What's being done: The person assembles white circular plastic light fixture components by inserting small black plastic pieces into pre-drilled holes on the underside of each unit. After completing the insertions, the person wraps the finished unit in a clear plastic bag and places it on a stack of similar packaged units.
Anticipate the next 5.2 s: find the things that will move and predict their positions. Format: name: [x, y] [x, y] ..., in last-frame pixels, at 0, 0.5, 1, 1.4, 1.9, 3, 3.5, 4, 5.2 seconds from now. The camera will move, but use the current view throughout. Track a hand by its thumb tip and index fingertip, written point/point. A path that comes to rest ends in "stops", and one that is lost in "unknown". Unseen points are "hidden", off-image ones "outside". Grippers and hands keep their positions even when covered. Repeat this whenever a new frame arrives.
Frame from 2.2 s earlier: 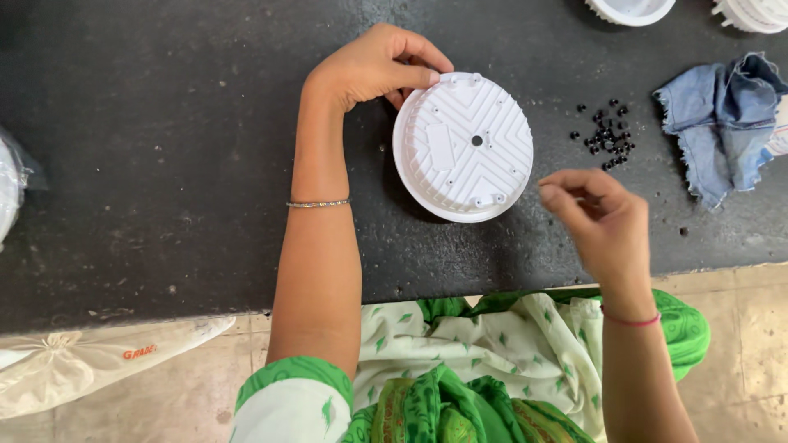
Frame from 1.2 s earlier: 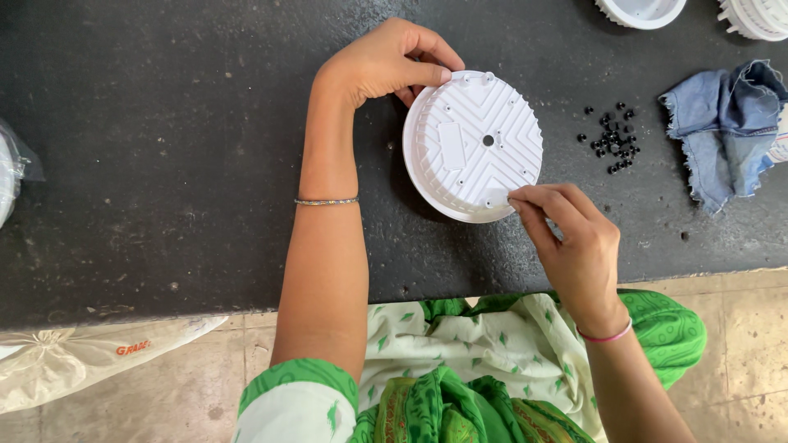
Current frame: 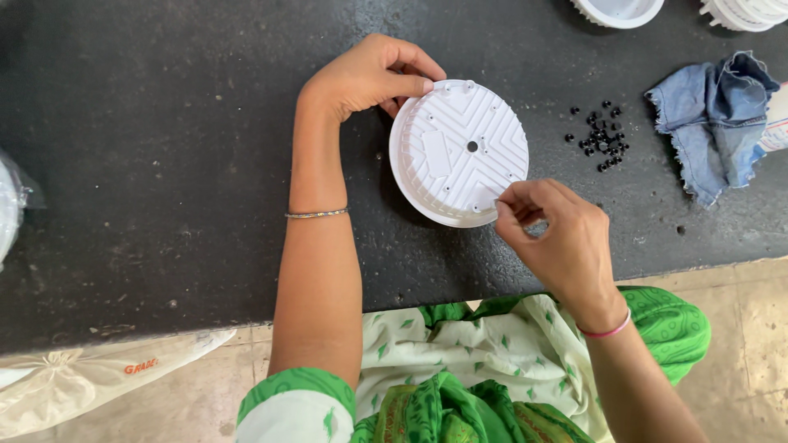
small metal screw: [496, 202] [489, 205] [480, 206] [484, 204] [488, 210] [470, 90] stops
right hand: [502, 210]/[508, 197] [495, 213]/[500, 201] [488, 214]/[491, 199] [491, 212]/[493, 197] [495, 214]/[501, 206] [483, 99]/[477, 82] [481, 99]/[476, 81] [480, 97]/[477, 77] [473, 92]/[482, 80]

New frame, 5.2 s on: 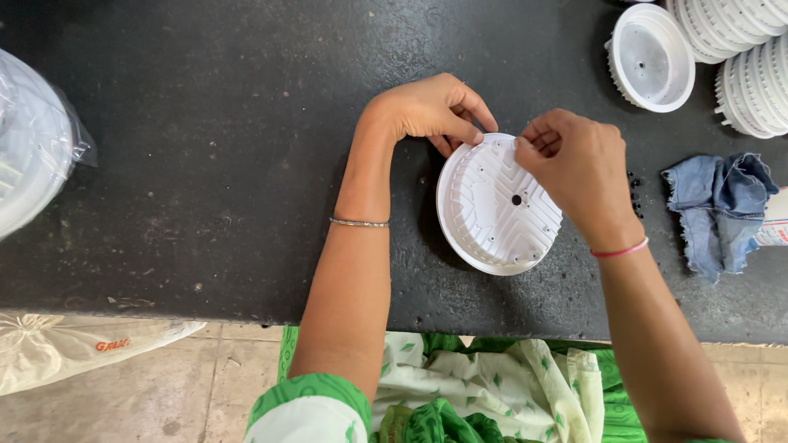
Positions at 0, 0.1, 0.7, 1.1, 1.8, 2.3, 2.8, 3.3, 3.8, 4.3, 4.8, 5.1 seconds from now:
small metal screw: [519, 141] [519, 141] hidden hidden hidden hidden [501, 145] [501, 144] hidden hidden hidden hidden
right hand: [521, 143]/[530, 134] [526, 146]/[528, 132] [522, 159]/[521, 139] [523, 161]/[525, 139] [519, 144]/[522, 135] [510, 146]/[509, 135] [510, 153]/[507, 138] [509, 145]/[501, 134] [513, 152]/[504, 138] [512, 153]/[500, 139] [521, 156]/[508, 144] [527, 138]/[525, 120]

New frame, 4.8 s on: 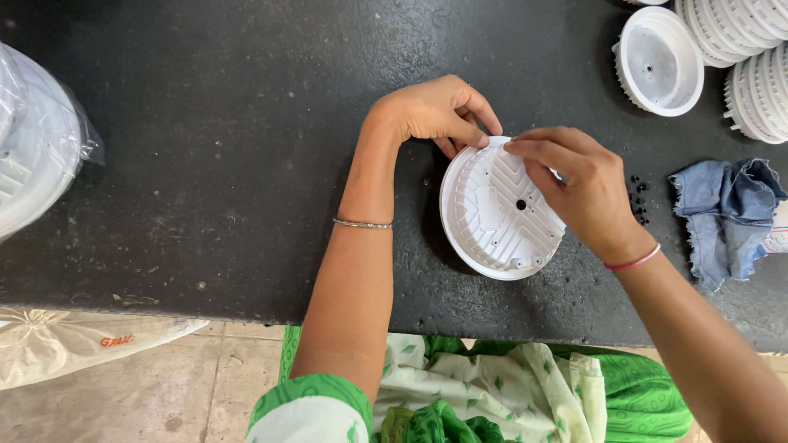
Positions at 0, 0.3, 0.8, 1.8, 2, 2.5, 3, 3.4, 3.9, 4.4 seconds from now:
white round ribbed plastic housing: [505, 207] [505, 207] [506, 207] [499, 210] [500, 217] [545, 228] [693, 51] [671, 56] [660, 67] [671, 87]
left hand: [486, 146]/[495, 135] [485, 145]/[495, 133] [486, 147]/[495, 133] [479, 144]/[490, 135] [478, 161]/[487, 139] [479, 128]/[479, 119] [480, 93]/[483, 76] [484, 101]/[483, 85] [482, 104]/[481, 88] [485, 102]/[490, 85]
right hand: [527, 159]/[514, 147] [533, 142]/[532, 123] [512, 146]/[525, 143] [602, 224]/[611, 217] [576, 234]/[557, 233] [617, 247]/[591, 240] [651, 98]/[659, 91] [633, 98]/[637, 94] [626, 109]/[631, 107] [625, 116]/[648, 96]

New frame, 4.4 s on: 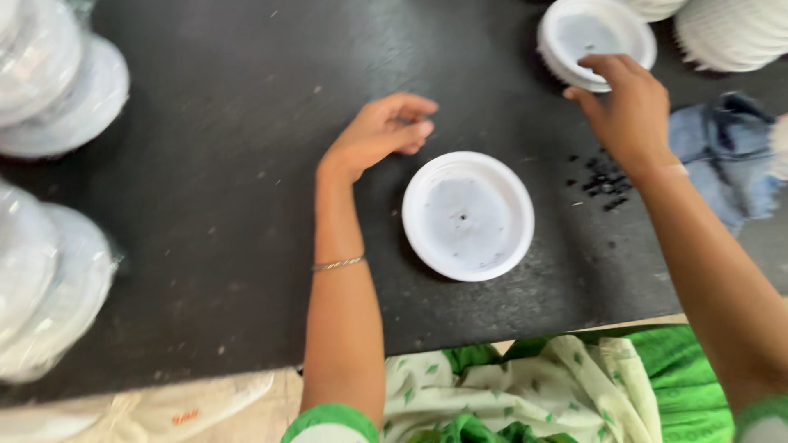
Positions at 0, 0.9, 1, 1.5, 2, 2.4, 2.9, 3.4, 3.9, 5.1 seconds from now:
small black plastic plug: hidden hidden hidden hidden hidden hidden hidden [562, 191] [492, 207] [491, 208]
left hand: [427, 126]/[431, 109] [451, 161]/[461, 156] [448, 172]/[456, 159] [445, 155]/[444, 164] [447, 155]/[446, 164] [448, 155]/[449, 164] [453, 156]/[452, 163] [455, 157]/[455, 163] [464, 159]/[461, 164] [466, 160]/[462, 159]
right hand: [569, 94]/[583, 70] [536, 220]/[527, 208] [546, 224]/[552, 211] [575, 196]/[619, 163] [623, 198]/[627, 184] [580, 191]/[585, 185] [570, 199]/[574, 190] [566, 197]/[570, 185] [501, 214]/[496, 199] [496, 209]/[485, 140]

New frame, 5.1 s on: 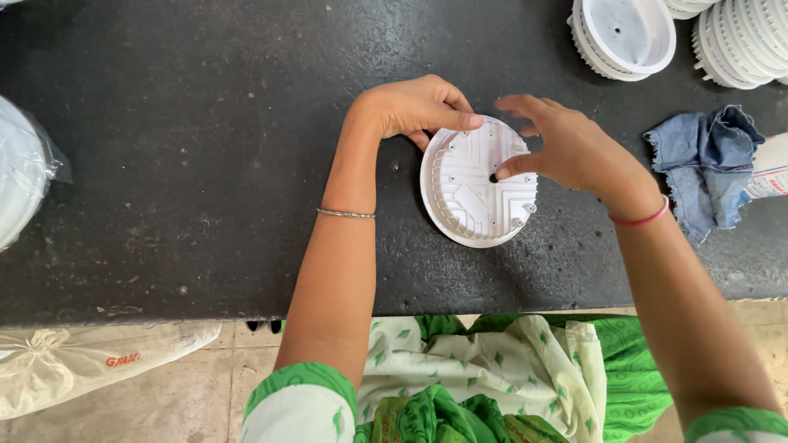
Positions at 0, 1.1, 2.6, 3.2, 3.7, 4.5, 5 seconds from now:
small metal screw: hidden hidden [540, 218] [531, 211] [530, 211] [533, 211] [535, 202]
left hand: [480, 123]/[470, 123] [482, 105]/[464, 124] [474, 123]/[465, 129] [476, 126]/[467, 126] [477, 126]/[467, 124] [476, 126]/[466, 125] [469, 130]/[455, 126]
right hand: [499, 180]/[500, 105] [486, 175]/[480, 114] [550, 222]/[550, 213] [540, 215]/[542, 204] [537, 215]/[537, 207] [539, 217]/[546, 206] [539, 204]/[545, 196]

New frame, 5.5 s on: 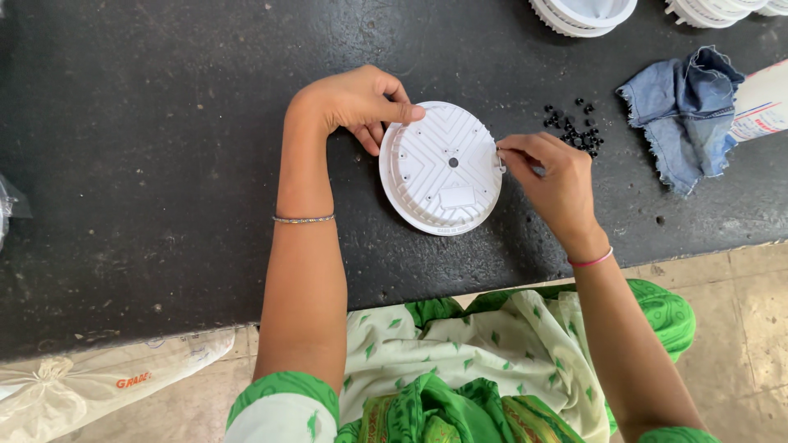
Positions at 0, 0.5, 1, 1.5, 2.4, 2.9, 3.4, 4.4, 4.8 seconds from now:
small metal screw: [497, 150] [507, 170] [504, 170] [504, 169] [503, 168] [498, 154] [415, 147] [420, 148] [411, 149]
right hand: [504, 152]/[504, 144] [517, 176]/[517, 164] [512, 176]/[512, 163] [512, 174]/[512, 163] [511, 174]/[511, 161] [503, 156]/[502, 145] [425, 152]/[420, 136] [429, 156]/[420, 135] [431, 161]/[418, 148]

